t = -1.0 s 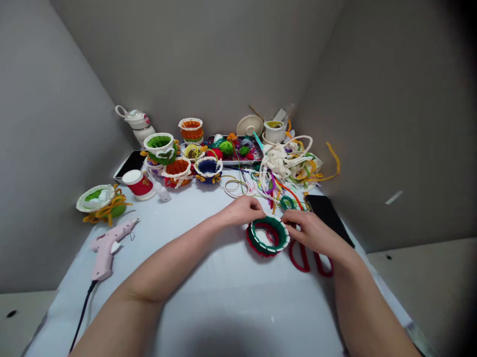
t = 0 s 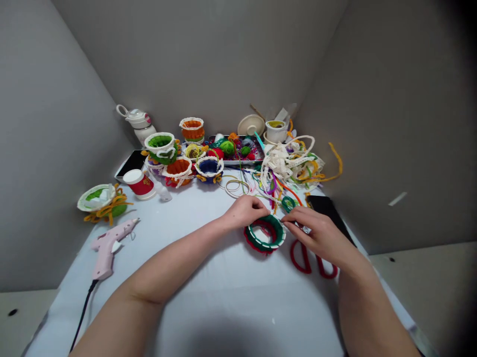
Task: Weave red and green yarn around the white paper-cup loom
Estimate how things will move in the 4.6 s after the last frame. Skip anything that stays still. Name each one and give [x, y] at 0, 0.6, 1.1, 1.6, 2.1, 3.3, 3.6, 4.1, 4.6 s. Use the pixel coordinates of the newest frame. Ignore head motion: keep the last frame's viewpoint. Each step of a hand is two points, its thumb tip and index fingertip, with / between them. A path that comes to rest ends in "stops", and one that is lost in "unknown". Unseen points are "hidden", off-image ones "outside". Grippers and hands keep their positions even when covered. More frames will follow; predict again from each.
left hand: [269, 213]/[266, 217] [270, 214]/[266, 217] [263, 215]/[263, 218] [274, 221]/[271, 222] [270, 215]/[268, 218] [272, 218]/[269, 220] [271, 217]/[269, 220] [270, 217]/[267, 220] [274, 217]/[272, 220]
right hand: [287, 225]/[283, 226] [291, 230]/[287, 233] [279, 225]/[277, 231] [277, 223]/[274, 227] [288, 226]/[283, 227] [287, 234]/[285, 237] [289, 236]/[286, 238] [285, 232]/[286, 238] [279, 224]/[279, 231]

